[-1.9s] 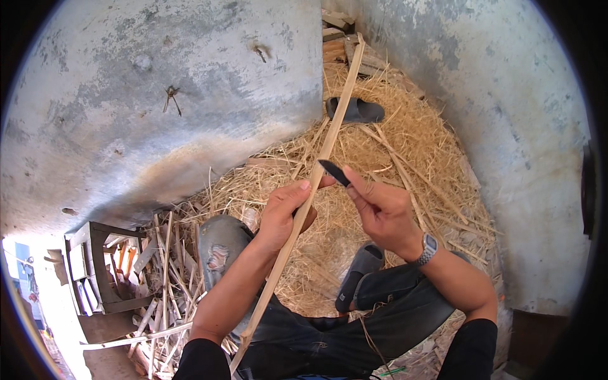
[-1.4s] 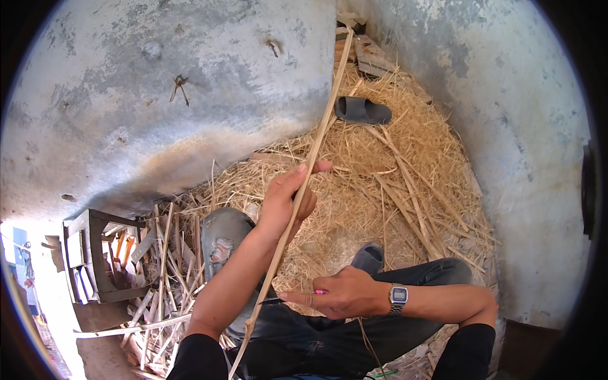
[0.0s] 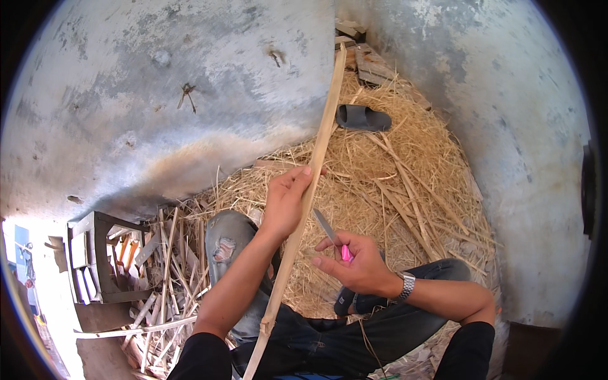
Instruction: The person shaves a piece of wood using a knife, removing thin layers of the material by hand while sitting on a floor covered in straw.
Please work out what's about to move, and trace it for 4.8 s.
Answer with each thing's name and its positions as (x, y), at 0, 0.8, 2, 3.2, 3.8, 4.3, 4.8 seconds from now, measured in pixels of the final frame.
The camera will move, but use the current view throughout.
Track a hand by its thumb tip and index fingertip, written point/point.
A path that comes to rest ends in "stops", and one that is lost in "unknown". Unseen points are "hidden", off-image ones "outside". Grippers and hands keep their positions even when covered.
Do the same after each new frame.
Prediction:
long bamboo strip: (303, 217) (343, 217) (365, 231) (334, 216) (320, 216) (321, 209) (325, 211)
knife with pink handle: (335, 239) (378, 185) (452, 161) (408, 143) (385, 144) (389, 148) (416, 130)
left hand: (310, 171)/(323, 172) (332, 212)/(337, 195) (325, 279)/(344, 252) (327, 235)/(332, 215) (314, 233)/(320, 206) (313, 231)/(318, 203) (313, 236)/(323, 210)
right hand: (313, 263)/(320, 250) (360, 194)/(361, 201) (455, 125)/(451, 132) (412, 158)/(405, 135) (394, 159)/(378, 140) (399, 166)/(382, 144) (425, 141)/(411, 123)

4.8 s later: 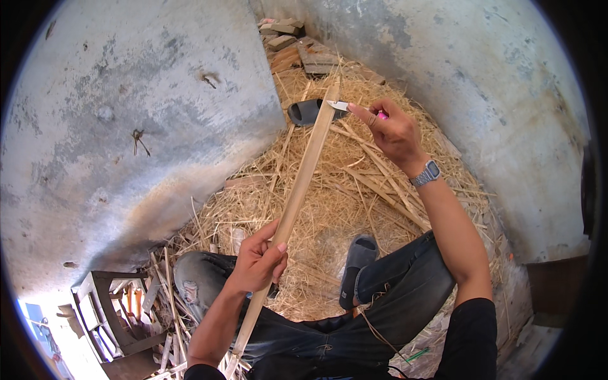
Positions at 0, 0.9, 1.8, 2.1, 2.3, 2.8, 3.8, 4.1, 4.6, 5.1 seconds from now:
long bamboo strip: (289, 218) (311, 227) (307, 220) (308, 224) (306, 224) (304, 223) (316, 233) (308, 230) (303, 229) (293, 229)
knife with pink handle: (360, 110) (398, 107) (423, 111) (373, 128) (361, 135) (359, 140) (386, 114) (363, 134) (349, 150) (327, 180)
left hand: (283, 246)/(288, 217) (302, 255)/(304, 225) (295, 256)/(296, 224) (299, 252)/(301, 222) (298, 252)/(299, 222) (298, 249)/(297, 221) (306, 261)/(308, 231) (299, 261)/(299, 232) (294, 257)/(294, 230) (291, 250)/(288, 224)
right hand: (374, 118)/(352, 105) (373, 108)/(376, 115) (398, 104)/(403, 99) (349, 139)/(362, 130) (342, 154)/(355, 141) (359, 142)/(364, 156) (386, 114)/(395, 139) (363, 135)/(377, 156) (348, 150)/(363, 172) (326, 180)/(345, 200)

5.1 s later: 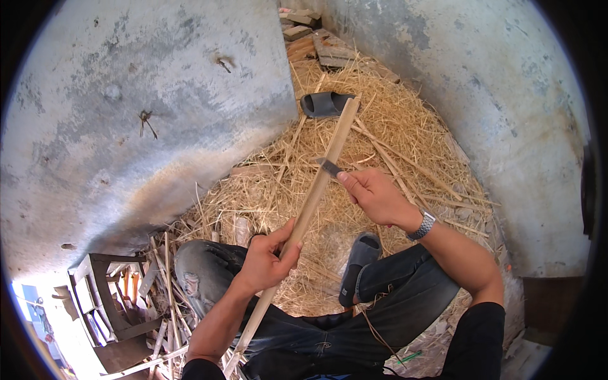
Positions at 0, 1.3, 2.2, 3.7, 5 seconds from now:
long bamboo strip: (302, 223) (296, 215) (312, 220) (312, 212) (338, 201)
knife with pink handle: (342, 176) (348, 162) (395, 117) (357, 161) (402, 115)
left hand: (299, 246)/(298, 218) (297, 236)/(294, 209) (305, 248)/(306, 218) (307, 237)/(308, 210) (313, 253)/(322, 233)
right hand: (341, 176)/(358, 198) (344, 172)/(346, 173) (396, 118)/(401, 145) (345, 173)/(350, 183) (404, 113)/(409, 134)

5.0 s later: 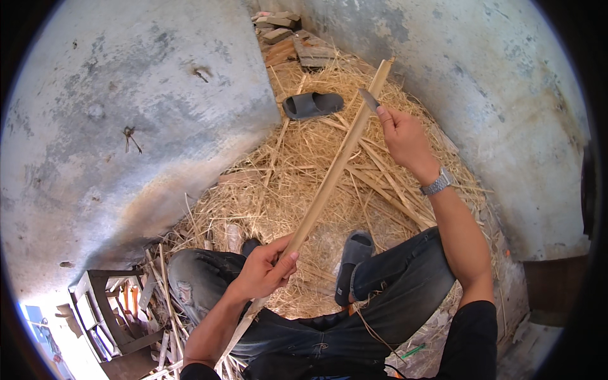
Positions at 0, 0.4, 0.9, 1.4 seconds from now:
long bamboo strip: (320, 201) (306, 197) (312, 193) (308, 201)
knife with pink handle: (380, 110) (357, 129) (366, 120) (337, 149)
left hand: (298, 255)/(307, 235) (286, 251)/(295, 237) (288, 249)/(300, 236) (292, 248)/(300, 232)
right hand: (381, 107)/(388, 129) (357, 130)/(370, 154) (367, 122)/(378, 151) (337, 149)/(348, 167)

